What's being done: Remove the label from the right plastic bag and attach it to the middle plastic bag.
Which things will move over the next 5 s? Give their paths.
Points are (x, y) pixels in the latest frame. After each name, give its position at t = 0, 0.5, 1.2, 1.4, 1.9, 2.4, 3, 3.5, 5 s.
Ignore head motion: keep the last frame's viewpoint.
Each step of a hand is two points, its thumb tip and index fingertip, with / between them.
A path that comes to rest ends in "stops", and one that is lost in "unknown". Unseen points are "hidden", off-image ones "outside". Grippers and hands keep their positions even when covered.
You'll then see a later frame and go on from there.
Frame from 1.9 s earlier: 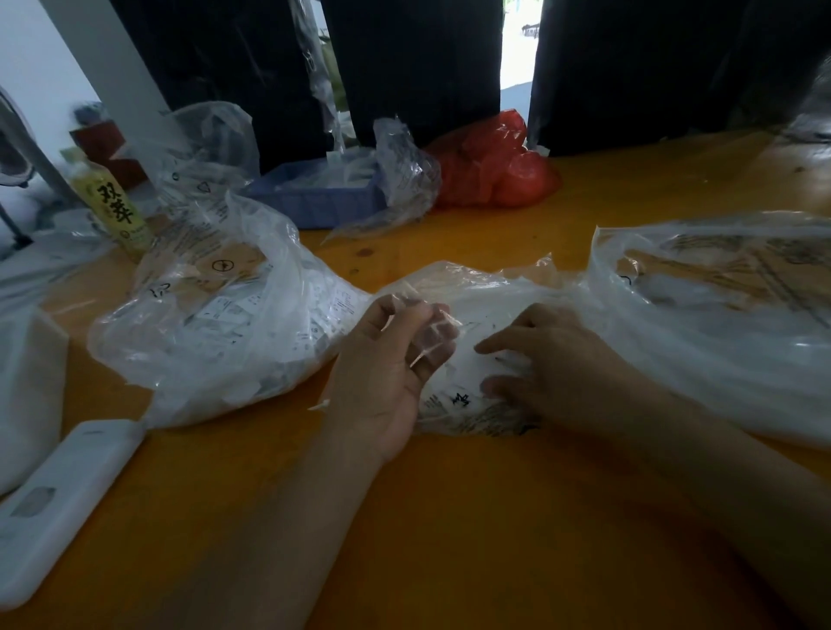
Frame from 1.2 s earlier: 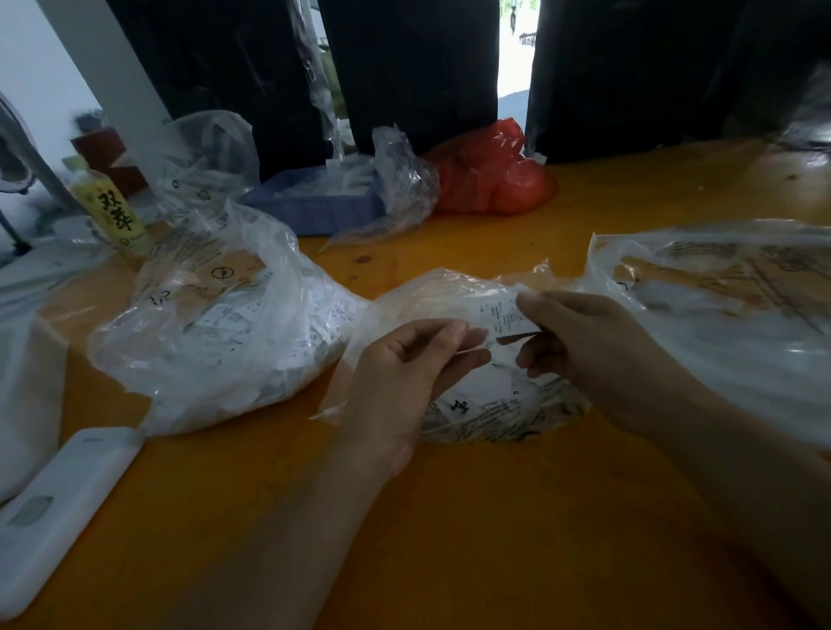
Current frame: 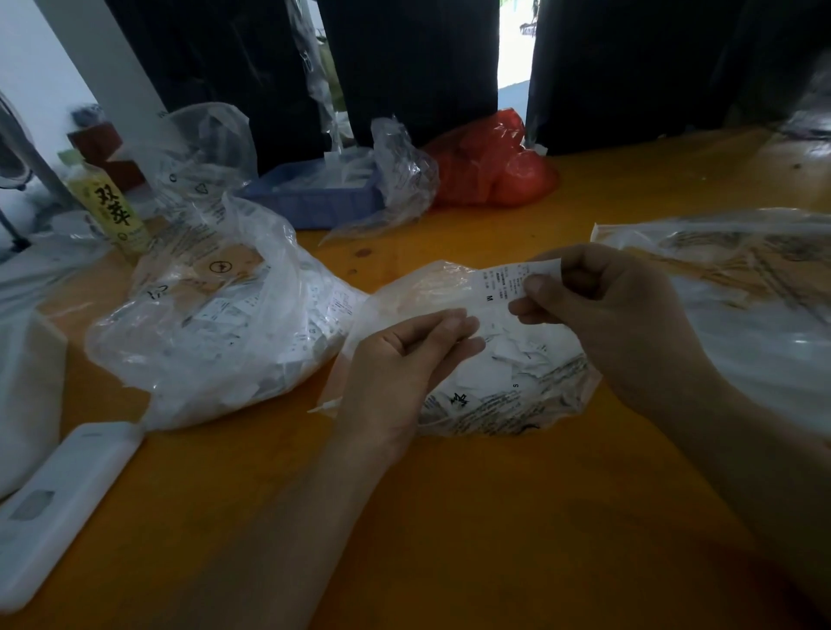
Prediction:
small clear plastic pouch: (460, 335) (462, 342) (470, 345) (465, 348) (231, 240) hidden hidden hidden hidden
white printed label: (519, 281) (501, 309) (475, 340) (466, 348) (228, 241) hidden hidden hidden hidden
small clear plastic pouch: hidden hidden hidden hidden hidden hidden (477, 337) (478, 346) (457, 341)
left hand: (456, 315)/(466, 310) (461, 317)/(466, 307) (462, 318)/(471, 309) (460, 315)/(466, 308) (230, 247)/(214, 214) (222, 283)/(222, 268) (492, 330)/(486, 323) (465, 323)/(472, 322) (449, 326)/(454, 318)
right hand: (532, 279)/(527, 270) (517, 300)/(508, 292) (493, 324)/(491, 318) (480, 337)/(478, 319) (671, 278)/(677, 292) (688, 269)/(691, 297) (487, 321)/(495, 305) (488, 323)/(491, 333) (489, 345)/(482, 331)

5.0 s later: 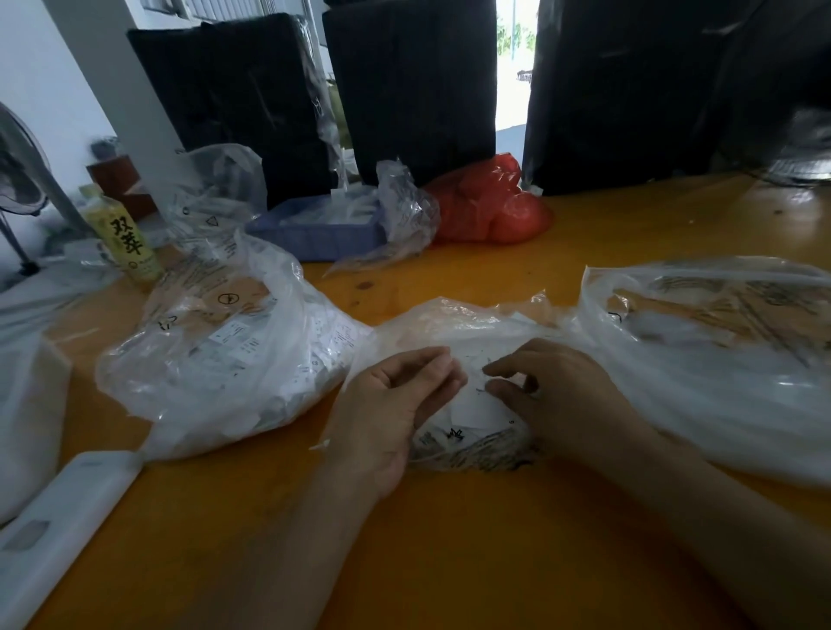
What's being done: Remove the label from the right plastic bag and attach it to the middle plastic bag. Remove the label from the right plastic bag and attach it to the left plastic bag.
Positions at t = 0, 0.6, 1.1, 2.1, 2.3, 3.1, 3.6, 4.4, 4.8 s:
small clear plastic pouch: (454, 377) (444, 373) (450, 369) (460, 376) (464, 374) (470, 382) (466, 381) (221, 278) hidden
white printed label: hidden hidden (509, 342) (513, 336) (503, 346) (475, 372) (467, 377) (218, 278) hidden
left hand: (447, 363)/(452, 354) (442, 351)/(442, 346) (438, 355)/(444, 344) (453, 362)/(460, 351) (454, 362)/(460, 351) (459, 362)/(463, 353) (457, 356)/(457, 351) (212, 281)/(204, 249) (258, 324)/(269, 311)
right hand: (486, 381)/(479, 366) (472, 429)/(477, 398) (507, 341)/(503, 342) (516, 330)/(512, 321) (507, 340)/(501, 329) (488, 354)/(499, 320) (487, 359)/(489, 353) (668, 304)/(653, 319) (720, 338)/(716, 348)

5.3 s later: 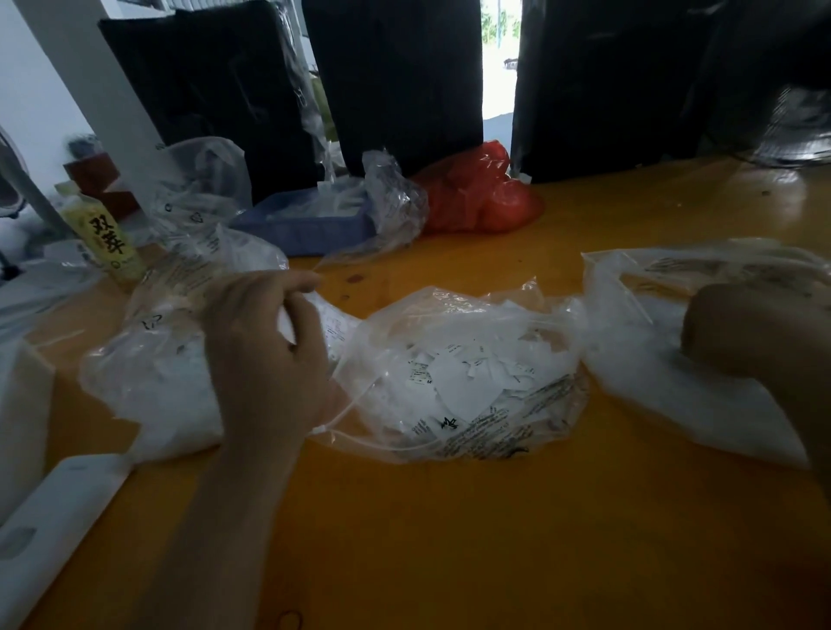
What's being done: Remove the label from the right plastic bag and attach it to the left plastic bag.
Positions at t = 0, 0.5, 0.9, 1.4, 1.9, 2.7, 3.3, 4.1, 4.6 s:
small clear plastic pouch: hidden hidden (466, 343) (464, 363) (445, 366) (443, 365) (441, 365) (451, 369) (461, 381)
white printed label: hidden hidden hidden hidden hidden (481, 346) (519, 311) (495, 329) (466, 378)
left hand: (286, 293)/(305, 281) (420, 348)/(454, 345) (457, 333)/(464, 338) (443, 350)/(451, 354) (441, 354)/(435, 344) (440, 350)/(432, 341) (437, 355)/(441, 343) (461, 361)/(458, 348) (458, 360)/(459, 347)
right hand: (677, 340)/(694, 342) (662, 240)/(661, 259) (498, 320)/(481, 325) (479, 339)/(484, 362) (489, 356)/(468, 332) (488, 337)/(495, 336) (511, 319)/(513, 326) (498, 319)/(490, 318) (473, 356)/(483, 313)

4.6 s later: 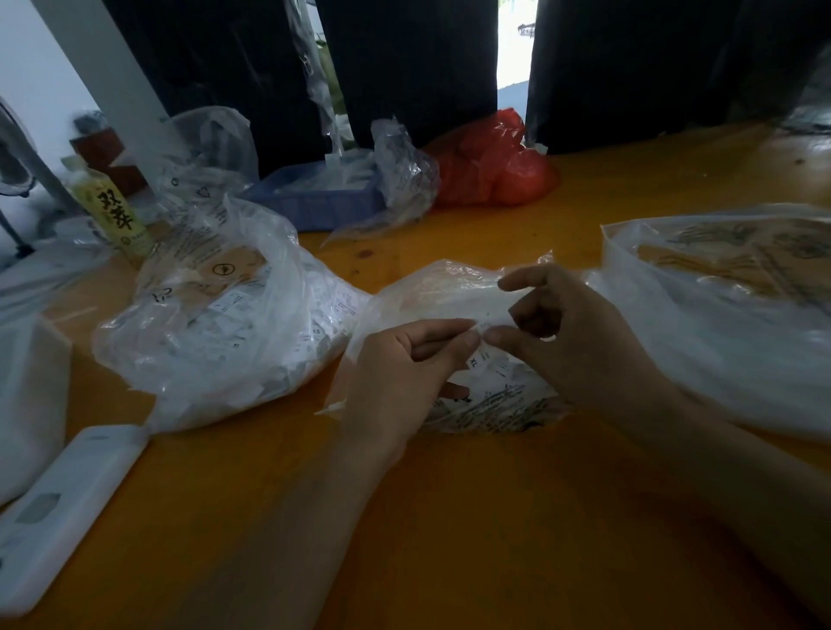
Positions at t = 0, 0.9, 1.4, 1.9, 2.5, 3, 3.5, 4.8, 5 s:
small clear plastic pouch: (475, 355) (474, 335) hidden hidden hidden hidden hidden hidden hidden
white printed label: (480, 351) (474, 335) hidden hidden hidden hidden hidden hidden hidden
small clear plastic pouch: hidden hidden hidden (599, 206) (483, 313) (476, 332) (432, 327) (447, 324) (454, 324)
left hand: (473, 333)/(474, 320) (458, 329)/(454, 299) (233, 313)/(233, 293) (292, 261)/(307, 244) (454, 313)/(465, 312) (459, 309)/(468, 317) (433, 310)/(432, 299) (441, 319)/(442, 307) (449, 319)/(452, 307)
right hand: (488, 329)/(499, 285) (507, 305)/(505, 293) (691, 305)/(710, 305) (618, 212)/(610, 220) (509, 282)/(483, 313) (496, 304)/(495, 334) (473, 370)/(462, 351) (528, 294)/(533, 298) (517, 294)/(522, 294)

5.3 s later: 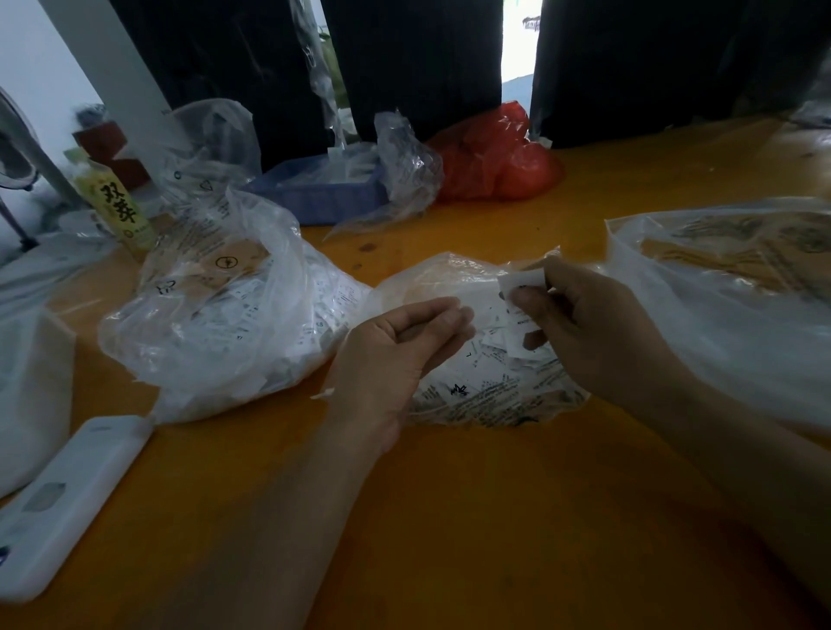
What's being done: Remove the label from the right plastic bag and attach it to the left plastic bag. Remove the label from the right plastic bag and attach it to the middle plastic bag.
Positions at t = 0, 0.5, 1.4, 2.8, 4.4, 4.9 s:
small clear plastic pouch: (461, 322) (471, 329) (480, 328) hidden hidden hidden
white printed label: (522, 284) (502, 319) (488, 323) hidden hidden hidden
small clear plastic pouch: hidden hidden hidden hidden (538, 274) (485, 330)
left hand: (462, 316)/(461, 303) (467, 319)/(462, 303) (455, 316)/(454, 305) (252, 266)/(268, 252) (478, 307)/(481, 296) (475, 324)/(482, 326)
right hand: (515, 287)/(517, 302) (507, 318)/(503, 317) (501, 311)/(514, 286) unknown

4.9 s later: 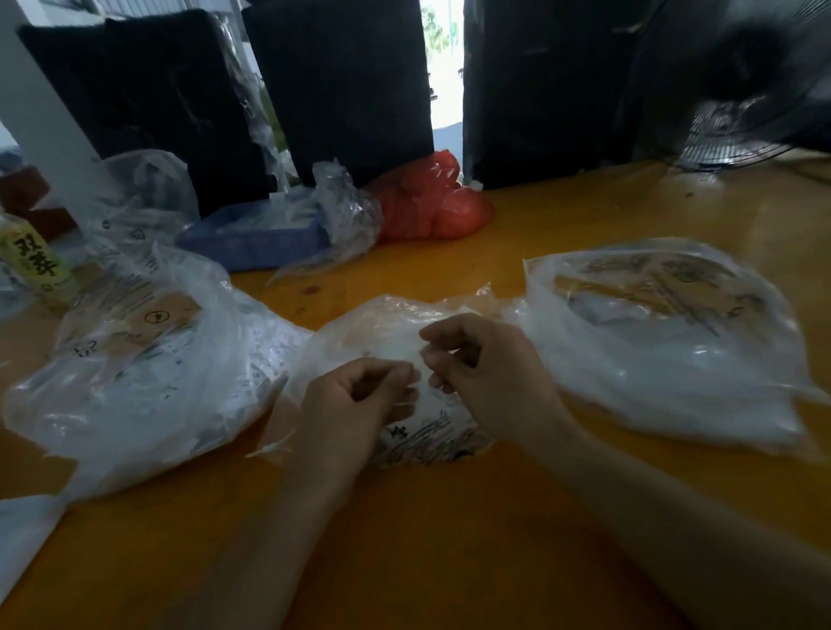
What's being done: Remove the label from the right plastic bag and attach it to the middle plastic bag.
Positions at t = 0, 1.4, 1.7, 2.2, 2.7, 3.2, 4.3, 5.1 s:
small clear plastic pouch: (418, 370) (408, 376) (401, 374) (376, 381) (380, 377) (385, 380) (388, 377) (400, 375)
left hand: (407, 366)/(415, 367) (377, 352)/(385, 362) (365, 356)/(375, 367) (369, 358)/(368, 364) (376, 365)/(373, 367) (380, 363)/(387, 353) (378, 370)/(379, 357) (387, 375)/(394, 356)
right hand: (429, 352)/(422, 332) (431, 352)/(435, 352) (432, 347)/(445, 357) (652, 265)/(643, 274) (426, 353)/(446, 364) (435, 345)/(435, 344) (452, 320)/(457, 323) (441, 333)/(442, 338)

